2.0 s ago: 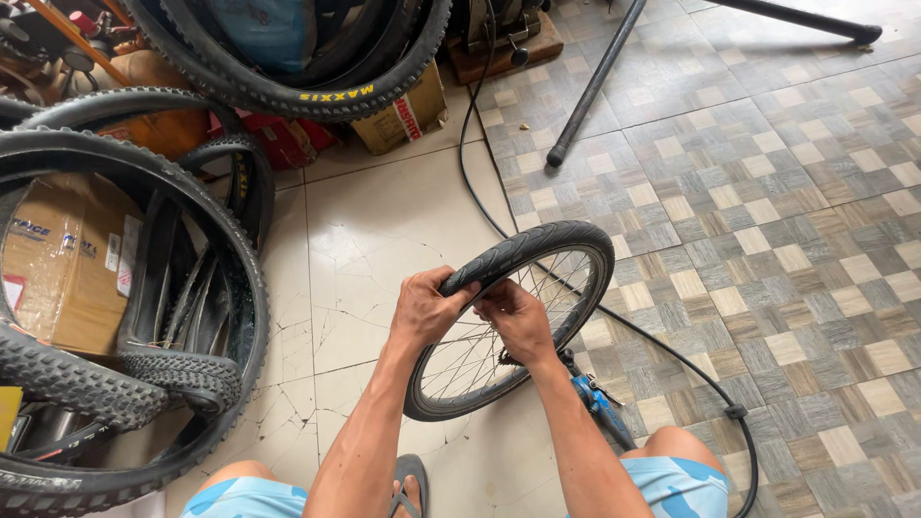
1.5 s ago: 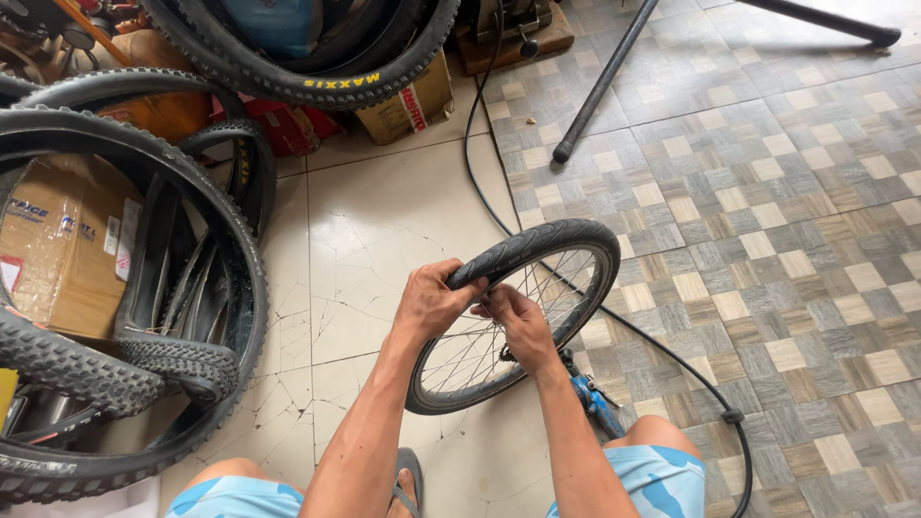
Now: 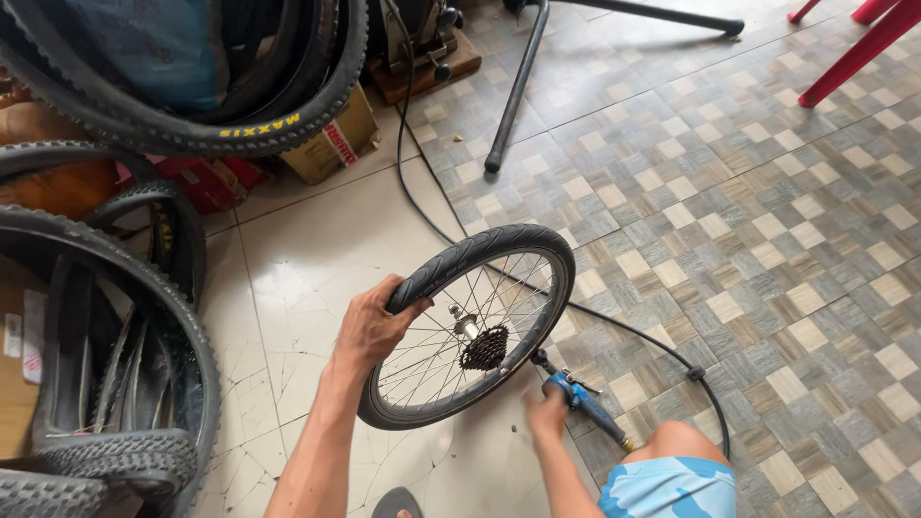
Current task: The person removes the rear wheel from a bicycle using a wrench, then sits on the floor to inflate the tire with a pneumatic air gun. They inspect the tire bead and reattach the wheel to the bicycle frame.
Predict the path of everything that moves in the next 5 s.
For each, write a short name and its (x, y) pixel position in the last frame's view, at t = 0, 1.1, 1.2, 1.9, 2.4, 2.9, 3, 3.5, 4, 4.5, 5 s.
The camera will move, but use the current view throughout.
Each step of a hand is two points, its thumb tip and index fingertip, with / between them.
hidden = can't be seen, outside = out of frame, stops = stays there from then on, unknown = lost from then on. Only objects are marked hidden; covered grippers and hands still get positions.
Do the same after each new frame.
small bicycle wheel with black tire: (468, 328) (446, 354) (447, 331) (441, 297) (430, 306) (434, 316) (435, 321) (443, 313) (438, 321) (448, 306) (443, 310)
left hand: (426, 304)/(411, 298) (444, 304)/(404, 309) (430, 304)/(390, 303) (427, 272)/(409, 261) (393, 314)/(365, 286) (441, 312)/(402, 289) (438, 308)/(398, 296) (428, 294)/(397, 310) (418, 326)/(390, 298) (426, 291)/(410, 272) (411, 294)/(403, 281)
right hand: (527, 384)/(552, 376) (482, 301)/(509, 284) (474, 299)/(503, 269) (466, 263)/(468, 245) (533, 297)/(544, 257) (455, 299)/(463, 258) (455, 296)/(477, 269) (449, 283)/(487, 276) (501, 297)/(499, 264) (475, 277)/(479, 247) (470, 288)/(478, 265)

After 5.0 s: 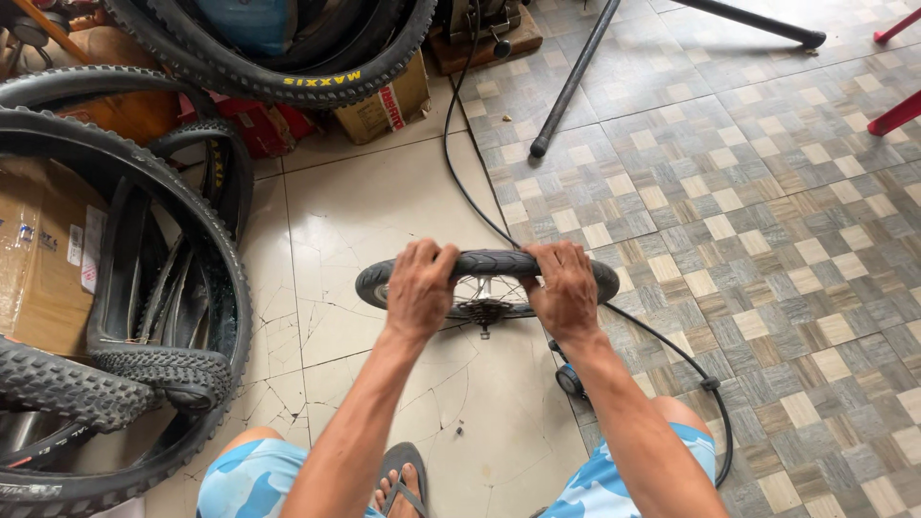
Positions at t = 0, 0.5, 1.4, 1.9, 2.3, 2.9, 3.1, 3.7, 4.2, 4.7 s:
small bicycle wheel with black tire: (486, 288) (479, 293) (513, 280) (507, 273) (471, 276) (445, 283) (442, 291) (488, 299) (474, 295) (469, 297)
left hand: (458, 268)/(453, 254) (481, 274)/(444, 274) (494, 281)/(481, 252) (482, 248)/(480, 241) (414, 260)/(400, 241) (457, 238)/(459, 238) (446, 264)/(447, 250) (446, 296)/(421, 262) (462, 269)/(421, 274) (475, 270)/(436, 263)
right hand: (516, 272)/(528, 251) (500, 272)/(523, 261) (525, 271)/(514, 238) (534, 242)/(525, 230) (528, 271)/(541, 228) (503, 254)/(515, 243) (502, 284)/(507, 264) (500, 279)/(522, 252) (520, 224)/(526, 263) (506, 231)/(518, 228)

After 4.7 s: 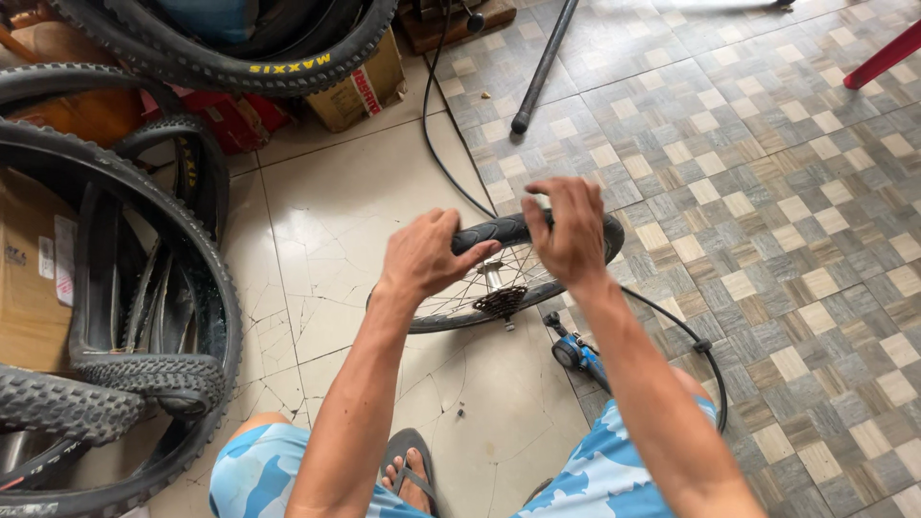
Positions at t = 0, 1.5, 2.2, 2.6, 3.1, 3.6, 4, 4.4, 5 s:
small bicycle wheel with black tire: (494, 275) (501, 262) (497, 265) (496, 263) (499, 262) (498, 264) (501, 262) (497, 261) (485, 250)
left hand: (497, 246)/(452, 244) (523, 231)/(480, 239) (523, 232)/(477, 234) (524, 231)/(479, 237) (521, 230)/(480, 233) (516, 235)/(479, 234) (511, 232)/(489, 235) (513, 240)/(505, 237) (495, 249)/(478, 230)
right hand: (527, 202)/(536, 198) (518, 241)/(521, 240) (517, 244)/(527, 247) (518, 243)/(525, 246) (524, 239)/(523, 237) (523, 244)/(527, 244) (525, 244)/(528, 243) (524, 248)/(526, 243) (527, 232)/(542, 217)

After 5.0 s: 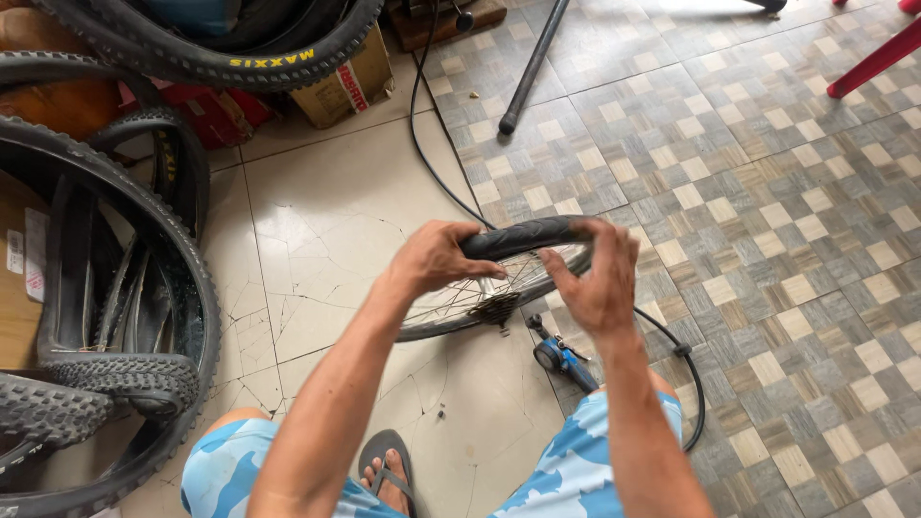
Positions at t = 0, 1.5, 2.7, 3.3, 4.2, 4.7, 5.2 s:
small bicycle wheel with black tire: (489, 281) (451, 275) (433, 294) (421, 290) (408, 286) (377, 262) (414, 241)
blue air inflator gun with gauge and hose: (560, 357) (560, 357) (560, 357) (560, 357) (560, 357) (560, 357) (547, 341)
left hand: (500, 281)/(483, 259) (498, 262)/(515, 281) (468, 321)/(480, 339) (458, 325)/(470, 342) (443, 323)/(460, 336) (363, 255)/(361, 271) (349, 251)/(330, 229)
right hand: (533, 265)/(548, 250) (510, 245)/(528, 251) (474, 309)/(492, 309) (474, 326)/(494, 327) (456, 327)/(479, 322) (370, 301)/(382, 283) (553, 358)/(559, 326)

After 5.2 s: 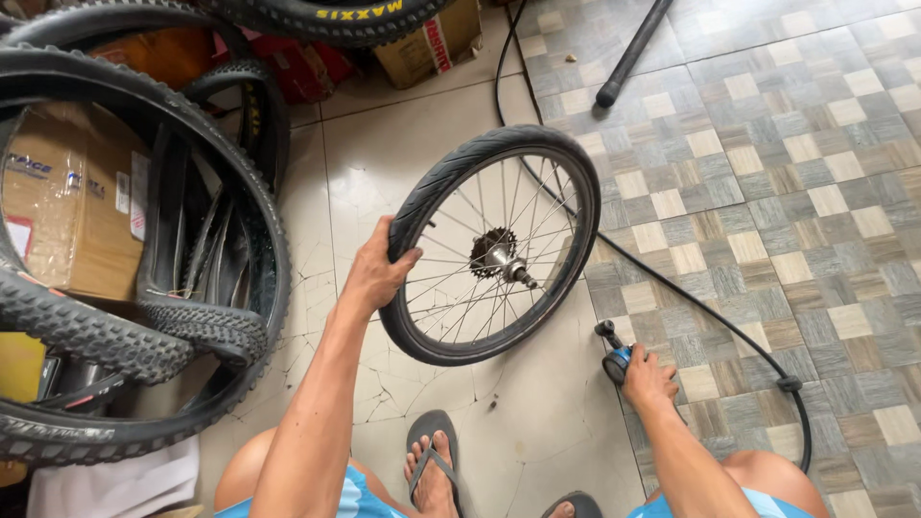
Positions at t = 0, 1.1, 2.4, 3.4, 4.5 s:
small bicycle wheel with black tire: (489, 246) (488, 258) (501, 261) (504, 263) (494, 281)
blue air inflator gun with gauge and hose: (622, 363) (609, 353) (518, 297) stops
left hand: (420, 252)/(401, 226) (462, 240)/(459, 233) (491, 206)/(458, 208) (490, 205)/(463, 206) (508, 209)/(473, 206)
right hand: (628, 383)/(639, 348) (618, 365)/(625, 337) (509, 314)/(479, 316) (503, 317)/(477, 318) (494, 322)/(478, 317)

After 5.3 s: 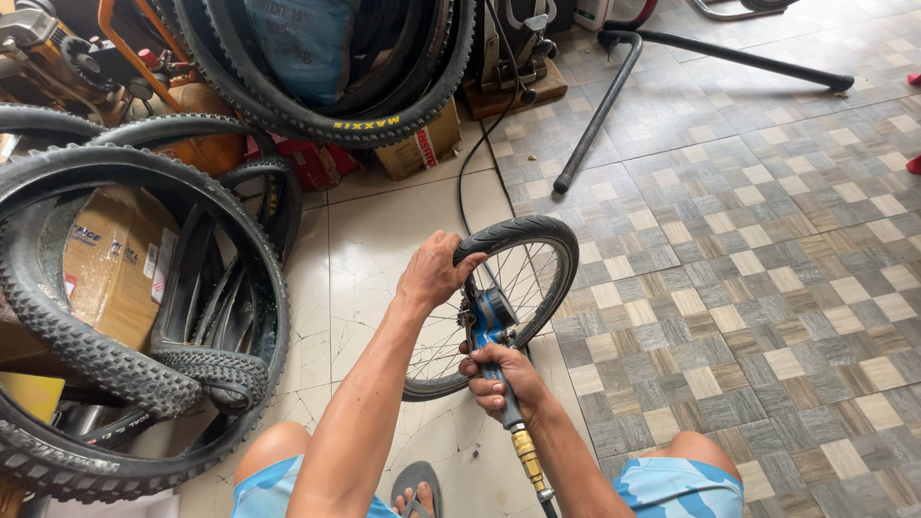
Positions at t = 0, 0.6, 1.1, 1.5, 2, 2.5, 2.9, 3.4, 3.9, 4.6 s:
small bicycle wheel with black tire: (482, 308) (485, 304) (486, 308) (488, 308) (489, 310) (474, 312) (477, 301) (462, 311) (444, 332) (486, 302)
blue air inflator gun with gauge and hose: (489, 325) (490, 322) (491, 327) (491, 326) (492, 329) (591, 383) (633, 323) (591, 345) (632, 359) (713, 414)
left hand: (486, 255)/(457, 253) (486, 255)/(458, 251) (487, 258)/(462, 253) (488, 259)/(461, 254) (489, 260)/(461, 256) (473, 246)/(437, 249) (477, 242)/(437, 245) (414, 229)/(408, 259) (378, 261)/(370, 246) (497, 271)/(473, 255)
right hand: (478, 354)/(467, 350) (479, 353)/(464, 347) (480, 357)/(467, 351) (481, 358)/(468, 352) (484, 361)/(467, 353) (577, 395)/(560, 380) (600, 344)/(601, 318) (563, 365)/(568, 340) (599, 374)/(608, 353) (674, 408)/(688, 398)

